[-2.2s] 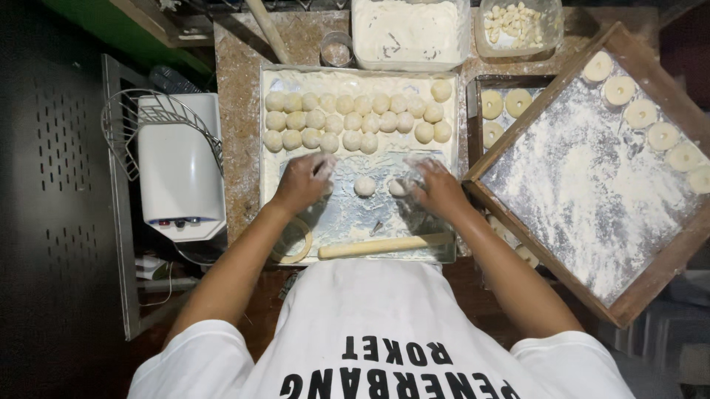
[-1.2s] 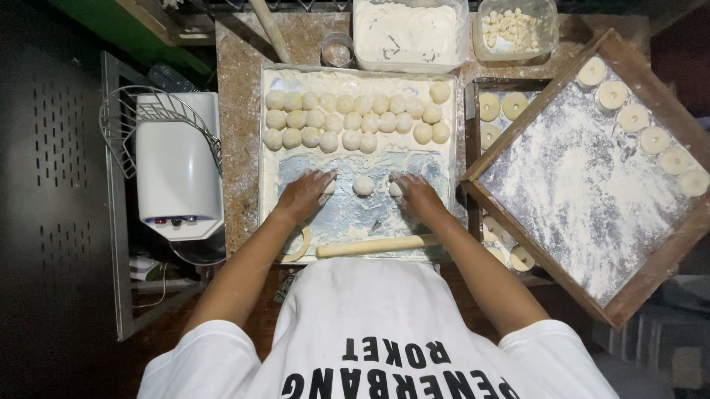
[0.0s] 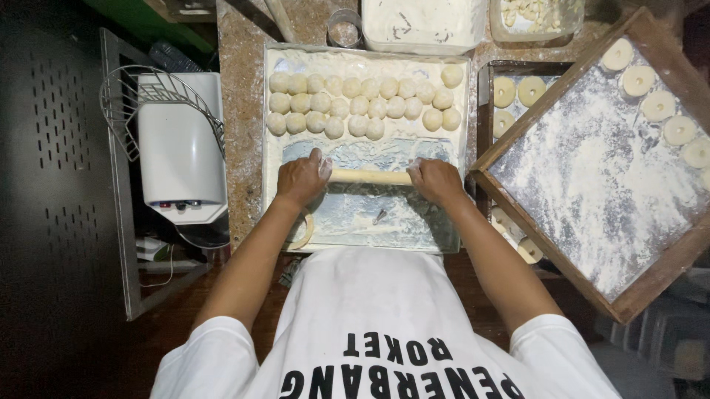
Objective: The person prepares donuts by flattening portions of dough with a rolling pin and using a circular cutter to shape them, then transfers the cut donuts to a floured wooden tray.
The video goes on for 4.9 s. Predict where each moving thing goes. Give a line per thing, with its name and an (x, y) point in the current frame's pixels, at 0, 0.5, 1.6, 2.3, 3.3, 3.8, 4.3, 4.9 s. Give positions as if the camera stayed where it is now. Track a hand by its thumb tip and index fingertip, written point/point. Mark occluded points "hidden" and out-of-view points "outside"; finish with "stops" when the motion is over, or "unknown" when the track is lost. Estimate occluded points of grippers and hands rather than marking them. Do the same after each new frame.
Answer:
wooden rolling pin: (371, 176) (374, 173) (378, 165) (377, 198) (370, 215) (386, 218) (380, 197) (381, 175)
left hand: (330, 160)/(317, 165) (335, 156)/(325, 154) (366, 153)/(342, 111) (367, 204)/(345, 159) (322, 170)/(314, 161) (364, 220)/(363, 199) (345, 202)/(346, 190) (373, 154)/(353, 115)
right hand: (410, 166)/(420, 178) (415, 163)/(424, 162) (401, 139)/(423, 113) (396, 201)/(417, 179) (390, 174)/(389, 165) (415, 182)/(414, 176) (415, 181)/(418, 168) (396, 156)/(420, 133)

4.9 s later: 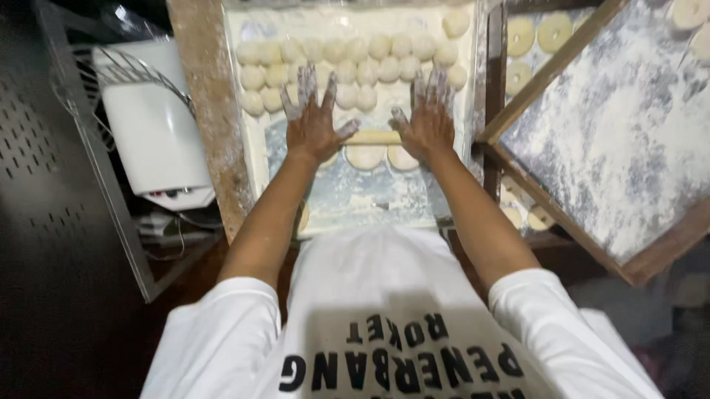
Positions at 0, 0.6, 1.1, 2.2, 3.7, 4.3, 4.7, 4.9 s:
wooden rolling pin: (374, 137) (367, 168) (379, 185) (376, 175) (368, 202) (373, 199) (379, 196) (380, 187)
round ring cutter: (288, 213) (288, 213) (307, 149) (313, 138) (307, 149) (306, 143) (290, 139) (334, 144)
piece of donut dough: (325, 154) (325, 154) (325, 154) (315, 142) (308, 149) (308, 146) (294, 142) (293, 122)
left hand: (362, 118)/(333, 68) (350, 208)/(328, 162) (334, 173)/(301, 123) (338, 157)/(298, 117) (327, 157)/(285, 123) (328, 147)/(285, 108) (318, 133)/(257, 116) (357, 164)/(327, 130)
right hand: (391, 111)/(419, 78) (397, 185)/(415, 149) (417, 187)/(423, 167) (419, 179)/(430, 164) (354, 132)/(351, 111) (419, 191)/(430, 171) (424, 178)/(433, 160) (422, 182)/(430, 164)

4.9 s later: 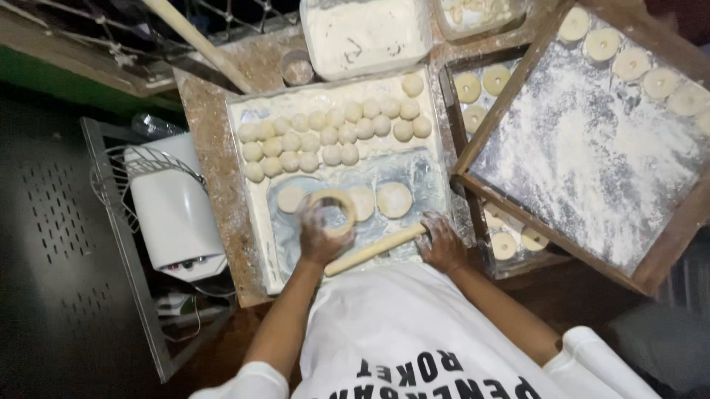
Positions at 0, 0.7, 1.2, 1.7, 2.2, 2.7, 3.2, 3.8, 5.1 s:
wooden rolling pin: (378, 247) (383, 252) (385, 243) (382, 251) (384, 245) (392, 250) (393, 254) (403, 241) (380, 256)
round ring cutter: (331, 213) (346, 201) (345, 190) (338, 195) (348, 191) (405, 203) (411, 201) (417, 168) (415, 195)
piece of donut dough: (359, 203) (349, 200) (349, 189) (341, 193) (350, 188) (341, 193) stops
piece of donut dough: (394, 199) (394, 199) (394, 199) (394, 199) (394, 199) (407, 205) (413, 203) (419, 169) (415, 196)
left hand: (354, 228)/(323, 202) (365, 222)/(338, 183) (364, 218)/(337, 184) (368, 213)/(335, 177) (376, 216)/(340, 180) (418, 222)/(411, 179) (412, 222)/(420, 180) (423, 201)/(417, 163) (418, 210)/(420, 173)
right hand: (416, 237)/(420, 219) (415, 243)/(422, 227) (421, 239)/(426, 228) (422, 245)/(427, 234) (422, 243)/(427, 229) (417, 244)/(422, 228) (417, 250)/(424, 233) (424, 245)/(430, 235) (416, 243)/(425, 236)

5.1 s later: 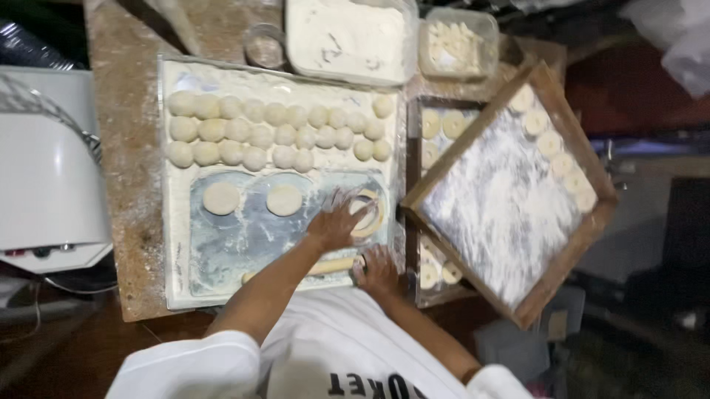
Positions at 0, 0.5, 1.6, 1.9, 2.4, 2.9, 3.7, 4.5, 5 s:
wooden rolling pin: (316, 268) (337, 268) (337, 273) (347, 272) (332, 275) (329, 280) (329, 287) (331, 278) (331, 278)
round ring cutter: (362, 213) (357, 211) (357, 217) (364, 207) (283, 206) (315, 216) (236, 209) (229, 229) (212, 263)
piece of donut dough: (221, 198) (221, 198) (221, 198) (221, 198) (221, 198) (221, 198) (233, 207) (252, 201) (252, 201)
piece of donut dough: (284, 199) (284, 199) (284, 199) (284, 199) (290, 205) (320, 222) (309, 197) stops
piece of donut dough: (362, 213) (357, 214) (355, 218) (363, 206) (360, 193) stops
left hand: (363, 228)/(370, 191) (360, 231)/(365, 191) (359, 244)/(361, 199) (369, 236)/(361, 197) (313, 234)/(286, 195) (332, 233)/(317, 191) (275, 222)/(221, 198) (265, 241)/(205, 224) (285, 279)/(275, 260)
right hand: (354, 259)/(363, 252) (343, 261)/(350, 244) (344, 267)/(352, 253) (347, 265)/(354, 254) (357, 259)/(364, 254) (354, 254)/(361, 251) (360, 255)/(368, 259) (334, 284)/(340, 275) (323, 282)/(329, 274)

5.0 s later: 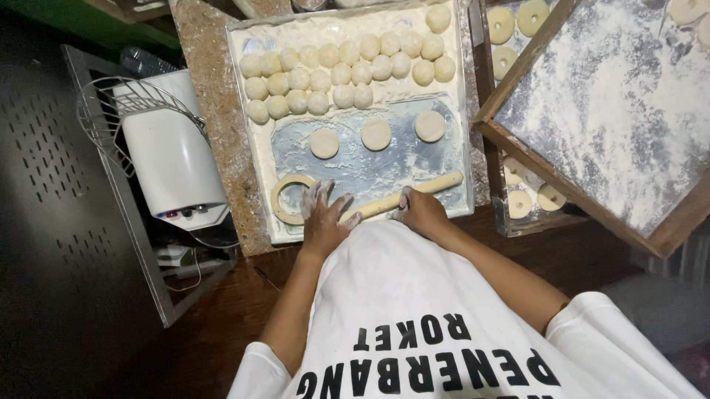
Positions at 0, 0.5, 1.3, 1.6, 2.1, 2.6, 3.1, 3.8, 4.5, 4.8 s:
wooden rolling pin: (397, 198) (397, 198) (397, 198) (397, 198) (397, 198) (396, 211) (393, 211) (396, 218) (390, 222) (394, 217)
small metal hole-cutting nozzle: hidden (390, 215) (358, 177) (308, 153) (314, 157) (347, 146) (366, 137) (418, 127) (409, 140) (391, 155)
left hand: (359, 213)/(348, 195) (351, 200)/(348, 193) (361, 170)/(361, 165) (315, 144)/(320, 145) (322, 144)/(326, 144) (359, 135)/(365, 135) (380, 131)/(383, 133) (441, 121)/(443, 123) (436, 130)/(438, 133) (411, 151)/(409, 148)
right hand: (396, 216)/(402, 209) (394, 221)/(392, 214) (367, 169)/(369, 158) (367, 203)/(367, 197) (375, 201)/(370, 194) (431, 199)/(439, 201) (433, 201)/(441, 205) (436, 201)/(442, 203) (433, 202)/(440, 201) (435, 175)/(444, 163)

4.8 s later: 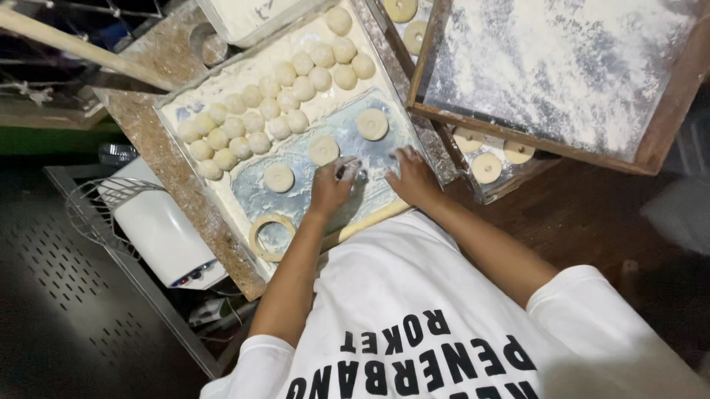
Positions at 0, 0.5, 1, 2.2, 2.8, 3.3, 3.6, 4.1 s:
piece of donut dough: (323, 151) (333, 165) (307, 172) (311, 182) (323, 169) (447, 53) (473, 10) outside
piece of donut dough: (372, 124) (369, 137) (363, 147) outside outside outside stops
left hand: (353, 163)/(353, 160) (334, 168)/(325, 159) (308, 169)/(294, 162) (294, 182)/(299, 185) (308, 166)/(315, 163) (389, 65)/(392, 54) (348, 101)/(365, 99) (342, 119)/(347, 108)
right hand: (389, 175)/(395, 159) (368, 138)/(373, 123) (365, 150)/(361, 138) outside outside (478, 23)/(441, 28) (495, 7)/(480, 2) (464, 3)/outside

